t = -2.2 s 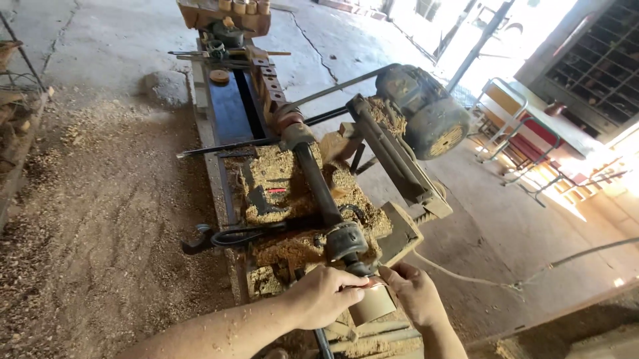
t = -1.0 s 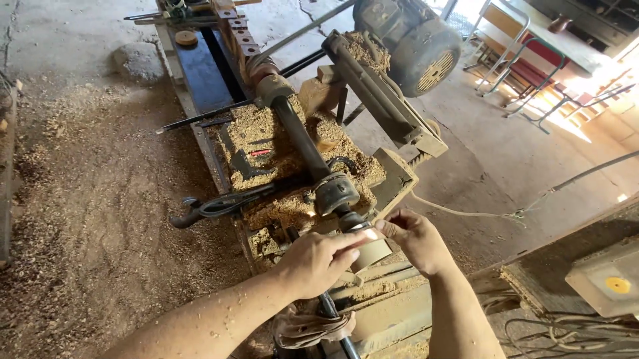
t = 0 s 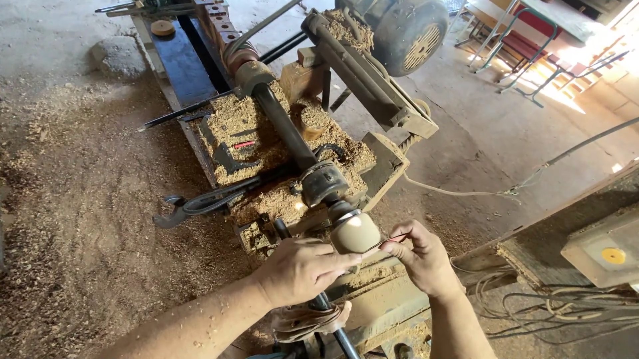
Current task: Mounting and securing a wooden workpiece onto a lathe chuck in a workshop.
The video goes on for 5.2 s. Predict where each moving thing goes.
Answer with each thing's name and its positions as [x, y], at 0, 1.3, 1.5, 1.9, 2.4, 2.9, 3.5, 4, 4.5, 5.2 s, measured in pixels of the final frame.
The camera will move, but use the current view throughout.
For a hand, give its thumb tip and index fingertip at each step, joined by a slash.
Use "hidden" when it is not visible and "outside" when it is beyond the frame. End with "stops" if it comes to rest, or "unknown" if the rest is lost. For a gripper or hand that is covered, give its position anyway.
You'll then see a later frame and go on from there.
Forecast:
reddish folded sandpaper strip: [379, 246] [363, 242] [361, 241] [359, 238] [349, 220] [352, 241] [210, 293] [215, 287] [269, 281] hidden
left hand: [345, 270]/[359, 254] [338, 260]/[349, 241] [337, 261]/[344, 242] [337, 260]/[345, 240] [335, 238]/[341, 227] [328, 262]/[342, 247] [175, 309]/[175, 317] [193, 309]/[201, 322] [251, 285]/[265, 270] [273, 293]/[277, 270]
right hand: [385, 247]/[391, 243] [379, 231]/[386, 235] [379, 231]/[384, 234] [375, 226]/[382, 232] [350, 209]/[358, 215] [366, 232]/[379, 238] unknown

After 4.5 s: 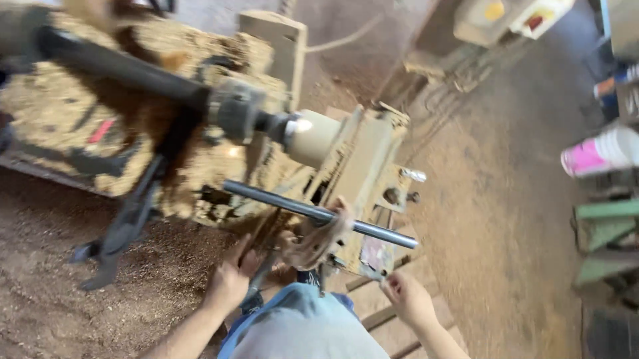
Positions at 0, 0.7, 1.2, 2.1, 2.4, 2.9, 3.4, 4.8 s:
worn purplish sandpaper piece: [374, 252] [382, 233] [389, 227] [312, 110] [320, 112] [317, 114] [318, 127] hidden
left hand: [250, 254]/[251, 232] [274, 243]/[261, 223] [267, 260]/[253, 237] [323, 147]/[326, 133] [331, 150]/[334, 136] [326, 151]/[326, 140] [334, 164]/[317, 145] unknown
right hand: [381, 284]/[389, 287] [369, 271]/[374, 240] [396, 236]/[396, 229] [312, 126]/[322, 118] [323, 125]/[331, 119] [322, 126]/[334, 118] [312, 112]/[330, 122] unknown

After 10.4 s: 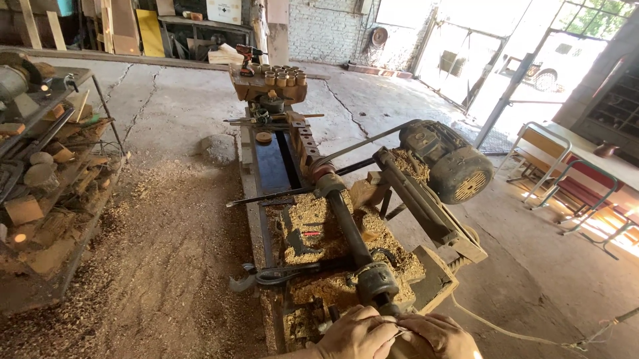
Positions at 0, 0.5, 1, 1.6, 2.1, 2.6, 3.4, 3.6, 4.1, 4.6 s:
worn purplish sandpaper piece: [402, 334] [404, 331] [404, 322] [406, 323] [410, 329] [416, 344] [406, 323] [408, 327] [402, 313] [412, 329]
left hand: [388, 331]/[392, 333] [393, 332]/[393, 330] [393, 327]/[398, 323] [394, 326]/[402, 320] [410, 354]/[407, 321] [409, 348]/[413, 338] [407, 337]/[398, 320] [410, 339]/[402, 326] [405, 323]/[398, 308] [410, 337]/[404, 324]
right hand: [401, 333]/[397, 323] [410, 335]/[403, 320] [410, 333]/[402, 316] [415, 334]/[405, 315] [414, 349]/[409, 320] outside/[415, 337] [411, 334]/[424, 330] [413, 338]/[424, 334] [404, 322]/[418, 322] [411, 334]/[425, 339]

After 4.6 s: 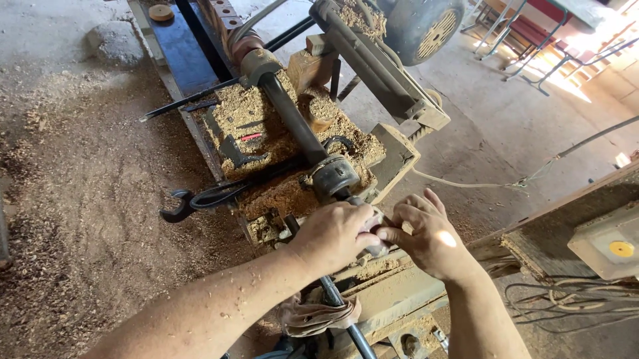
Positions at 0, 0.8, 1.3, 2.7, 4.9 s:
worn purplish sandpaper piece: [377, 229] [389, 251] [390, 245] [359, 224] hidden
left hand: [376, 239]/[368, 227] [383, 271]/[371, 274] [386, 269]/[371, 275] [339, 228]/[343, 230] unknown
right hand: [376, 234]/[391, 234] [404, 249]/[416, 242] [401, 244]/[413, 237] [364, 231]/[355, 218] [403, 334]/[426, 335]

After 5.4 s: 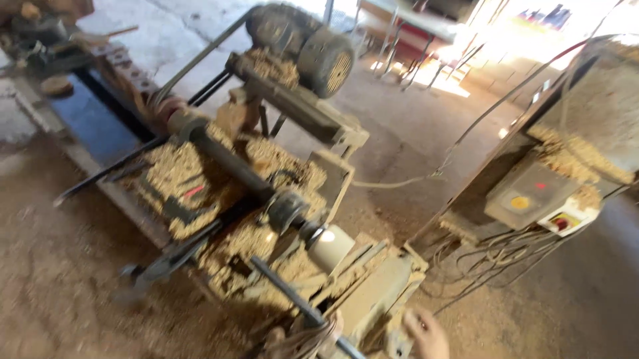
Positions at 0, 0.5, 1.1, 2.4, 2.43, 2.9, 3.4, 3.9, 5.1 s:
small grayish lump of polishing wax: [414, 321] [363, 246] [338, 239] [327, 227] [327, 224] [323, 226] [316, 234] [351, 243] [375, 259]
right hand: [411, 312]/[410, 307] [366, 255]/[357, 239] [341, 239]/[332, 230] [323, 226]/[319, 213] [322, 225]/[318, 212] [314, 225]/[314, 207] [307, 231]/[314, 235] [344, 247]/[341, 226] [366, 268]/[380, 260]

